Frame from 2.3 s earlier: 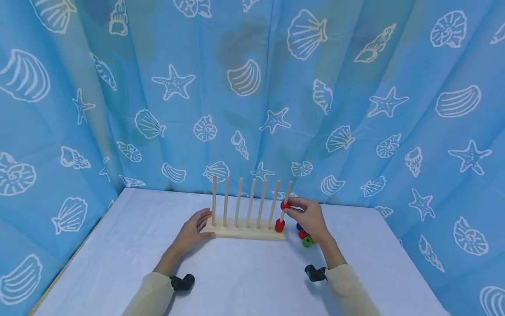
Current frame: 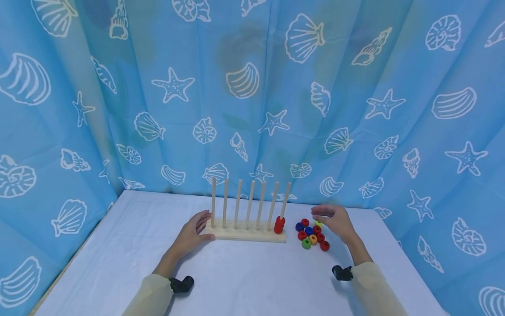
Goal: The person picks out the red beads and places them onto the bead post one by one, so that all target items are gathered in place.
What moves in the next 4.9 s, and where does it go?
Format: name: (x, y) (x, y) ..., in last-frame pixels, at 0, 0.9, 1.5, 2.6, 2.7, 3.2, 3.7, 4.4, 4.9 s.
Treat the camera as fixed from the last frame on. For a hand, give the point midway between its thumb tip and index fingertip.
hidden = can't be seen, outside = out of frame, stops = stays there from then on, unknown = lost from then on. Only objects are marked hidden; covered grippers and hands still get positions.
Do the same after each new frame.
red bead: (317, 230) (317, 230) (317, 230) (320, 222) (319, 220) (317, 212) (308, 192) (292, 177) (288, 186)
right hand: (313, 210) (317, 223) (317, 223) (319, 216) (320, 214) (317, 208) (311, 190) (295, 176) (290, 185)

